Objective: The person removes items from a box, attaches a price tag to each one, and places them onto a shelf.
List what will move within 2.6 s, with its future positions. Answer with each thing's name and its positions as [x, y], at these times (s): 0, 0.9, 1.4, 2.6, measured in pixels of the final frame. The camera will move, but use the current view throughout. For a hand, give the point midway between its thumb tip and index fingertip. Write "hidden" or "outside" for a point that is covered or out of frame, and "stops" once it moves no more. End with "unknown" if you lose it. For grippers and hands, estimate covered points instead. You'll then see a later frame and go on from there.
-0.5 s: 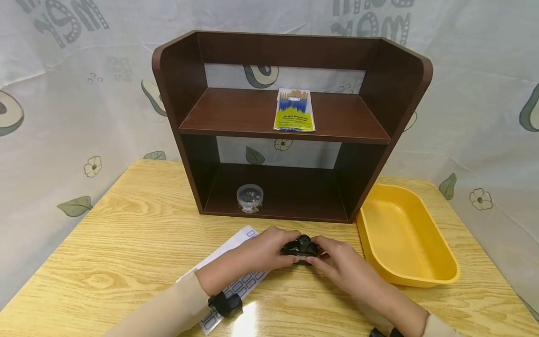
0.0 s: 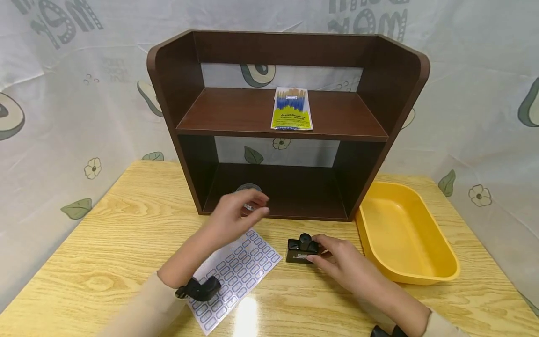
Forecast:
small black camera-shaped gadget: [302, 250] [303, 250] [307, 234] [312, 202]
left hand: [274, 207] [194, 152] stops
right hand: [312, 250] [313, 251] [319, 234] [321, 201]

